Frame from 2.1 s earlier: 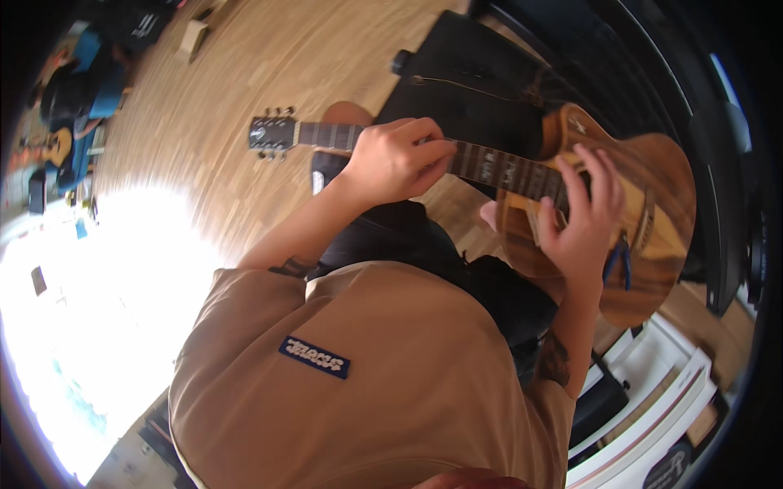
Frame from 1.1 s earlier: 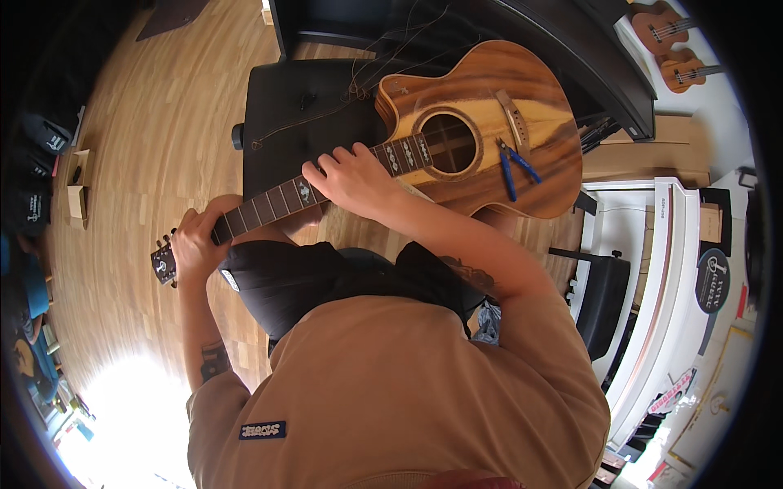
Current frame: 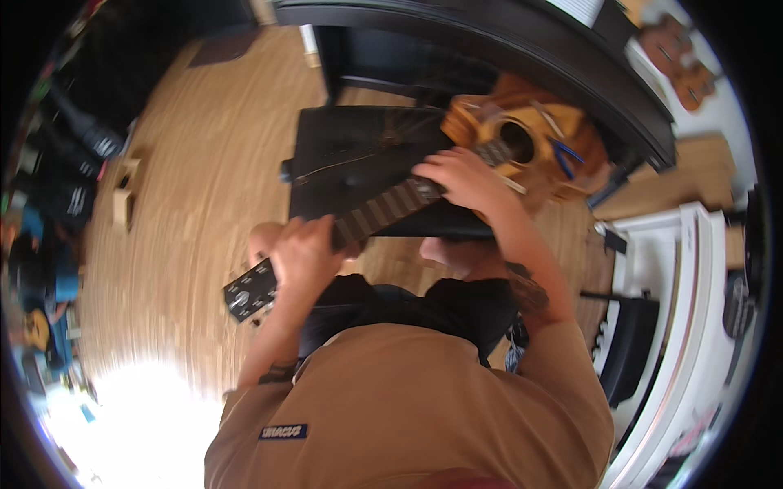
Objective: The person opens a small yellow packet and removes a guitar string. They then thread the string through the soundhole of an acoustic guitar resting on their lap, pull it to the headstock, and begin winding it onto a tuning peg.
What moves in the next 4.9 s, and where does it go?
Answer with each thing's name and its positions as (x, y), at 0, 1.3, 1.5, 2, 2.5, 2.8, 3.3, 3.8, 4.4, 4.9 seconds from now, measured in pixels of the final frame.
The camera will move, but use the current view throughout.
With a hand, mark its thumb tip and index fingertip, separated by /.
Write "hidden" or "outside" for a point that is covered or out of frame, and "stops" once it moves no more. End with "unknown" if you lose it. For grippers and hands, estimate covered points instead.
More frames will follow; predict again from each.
wooden acoustic guitar: (489, 155) (424, 231) (433, 230) (427, 234) (435, 233) (436, 235) (449, 226) (458, 217) stops
thin guitar string: (379, 196) (294, 269) (293, 269) (278, 280) (270, 272) (267, 268) (249, 264) (257, 260) stops
left hand: (338, 248)/(331, 229) (269, 287)/(272, 275) (239, 279)/(242, 267) (245, 281)/(246, 276) (270, 285)/(271, 275) (265, 283)/(262, 274) (254, 278)/(253, 272) stops
right hand: (445, 191)/(421, 175) (311, 264)/(308, 262) (300, 261)/(301, 261) (290, 283)/(285, 280) (281, 279)/(273, 272) (273, 264)/(271, 261) (250, 266)/(248, 262) (261, 261)/(258, 259) stops

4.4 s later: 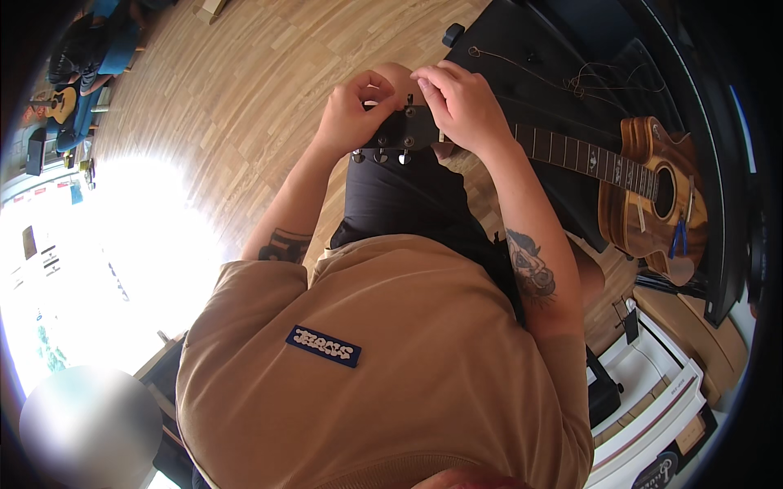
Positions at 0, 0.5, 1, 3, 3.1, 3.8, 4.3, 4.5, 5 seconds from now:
thin guitar string: (412, 79) (413, 78) (419, 87) (410, 94) (408, 95) (411, 101) stops
left hand: (393, 99)/(386, 93) (392, 98)/(384, 92) (399, 109)/(389, 105) (406, 103)/(404, 78) (406, 104)/(404, 78) (410, 123)/(405, 112) stops
right hand: (421, 80)/(418, 81) (423, 82)/(420, 81) (427, 87)/(425, 86) (426, 105)/(409, 96) (425, 105)/(410, 97) (422, 100)/(410, 96) (428, 101)/(413, 99) (427, 105)/(417, 100) (420, 100)/(412, 98)

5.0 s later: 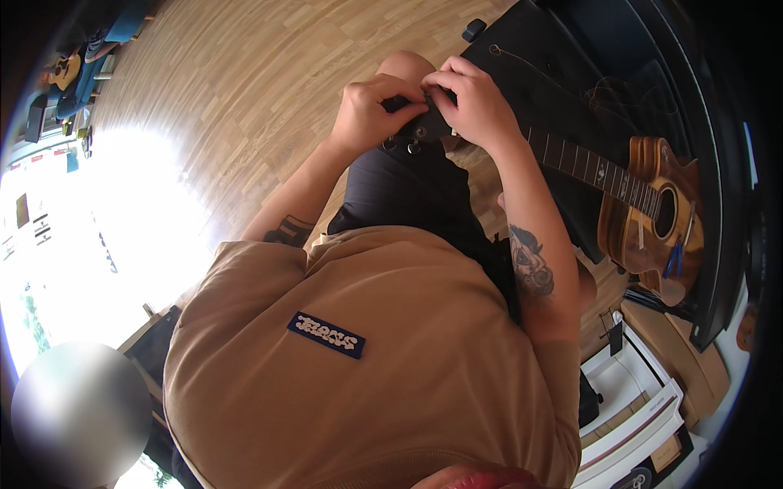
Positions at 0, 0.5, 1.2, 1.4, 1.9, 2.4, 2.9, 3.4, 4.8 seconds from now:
thin guitar string: (427, 90) (429, 94) (435, 100) stops
left hand: (419, 107)/(419, 96) (419, 107)/(417, 97) (420, 106)/(418, 94) (418, 106)/(420, 94) (430, 88)/(436, 85) (419, 92)/(436, 90) (413, 92)/(427, 91) stops
right hand: (435, 91)/(427, 88) (440, 95)/(431, 89) (444, 105)/(447, 101) (445, 105)/(447, 103) (448, 104)/(449, 102) (448, 106)/(450, 105) stops

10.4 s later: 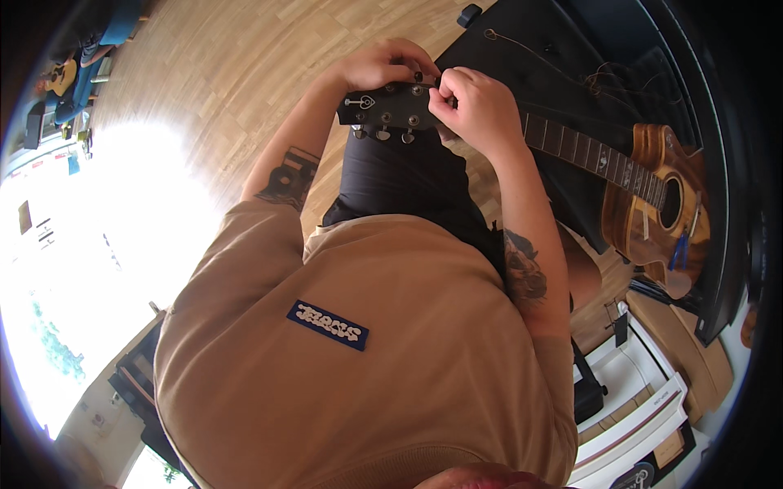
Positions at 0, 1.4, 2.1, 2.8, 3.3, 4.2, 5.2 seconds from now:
thin guitar string: (433, 92) (436, 82) (436, 83) (437, 83) (427, 75) (435, 85) (442, 83)
left hand: (411, 75)/(430, 75) (410, 75)/(426, 75) (409, 76)/(424, 76) (407, 77)/(423, 75) (388, 76)/(401, 72) (404, 80)/(421, 79) (410, 76)/(421, 77)

